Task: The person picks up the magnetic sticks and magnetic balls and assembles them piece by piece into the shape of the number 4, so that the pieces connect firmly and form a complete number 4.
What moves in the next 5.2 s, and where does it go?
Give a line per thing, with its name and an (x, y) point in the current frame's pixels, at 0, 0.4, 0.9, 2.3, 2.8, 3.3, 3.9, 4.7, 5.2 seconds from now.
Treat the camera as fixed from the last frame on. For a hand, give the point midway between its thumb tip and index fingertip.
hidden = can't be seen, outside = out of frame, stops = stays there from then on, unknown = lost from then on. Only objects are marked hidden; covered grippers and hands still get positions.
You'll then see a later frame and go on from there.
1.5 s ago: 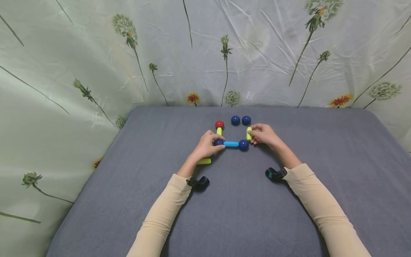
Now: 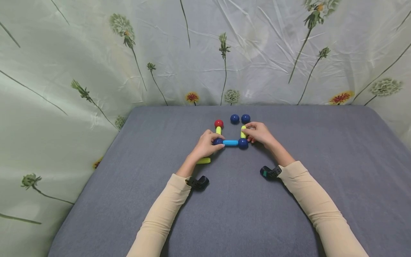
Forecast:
left hand: (223, 143) (225, 140) (237, 145) stops
right hand: (242, 130) (243, 129) (243, 129) (244, 128) (244, 128) (246, 127) (252, 117) (244, 118) (241, 121)

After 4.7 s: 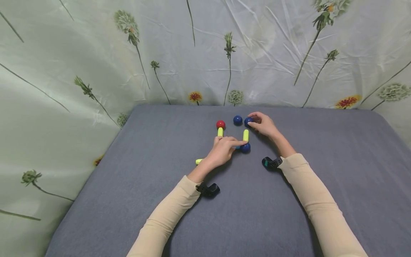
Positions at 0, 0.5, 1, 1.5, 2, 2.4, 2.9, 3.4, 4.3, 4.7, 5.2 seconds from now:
left hand: (241, 145) (241, 145) (241, 145) (239, 145) (239, 146) (233, 142) (225, 142) stops
right hand: (247, 119) (245, 123) (244, 124) (246, 125) (247, 125) (247, 125) (247, 125) (247, 125) (251, 128) (247, 135) (228, 150)

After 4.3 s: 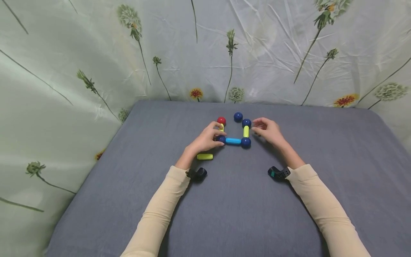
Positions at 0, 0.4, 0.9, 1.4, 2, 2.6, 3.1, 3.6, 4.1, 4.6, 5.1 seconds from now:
yellow-green magnetic stick: (205, 156) (205, 156) (205, 156) (205, 156) (202, 159) (204, 161) (218, 164) (234, 162) (244, 159) (246, 156) (247, 155)
right hand: (252, 125) (248, 132) (229, 145) (214, 157) (202, 161) (201, 162) (212, 164) (229, 161) (241, 161) (244, 158) (245, 157)

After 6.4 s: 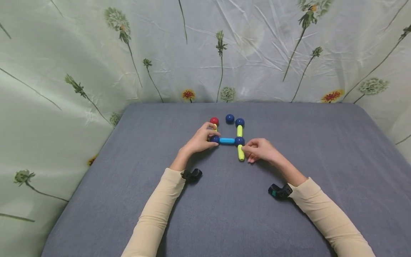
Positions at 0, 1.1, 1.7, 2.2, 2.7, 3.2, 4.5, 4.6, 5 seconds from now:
dark blue magnetic ball: (230, 119) (230, 119) (230, 119) (229, 118) (231, 119) (233, 116) (244, 118) (244, 118) (247, 122)
right hand: (242, 150) (248, 118) (233, 114) (227, 117) (227, 118) (231, 115) (242, 117) (243, 117) (245, 121)

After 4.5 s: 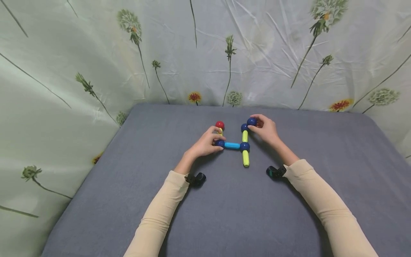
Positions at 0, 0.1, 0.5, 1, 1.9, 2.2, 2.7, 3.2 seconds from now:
dark blue magnetic ball: (252, 123) (252, 123) (255, 127) (257, 134) (259, 151) (260, 156) (259, 165) (257, 170)
right hand: (249, 121) (250, 122) (252, 126) (254, 134) (258, 152) (259, 157) (257, 166) (255, 170)

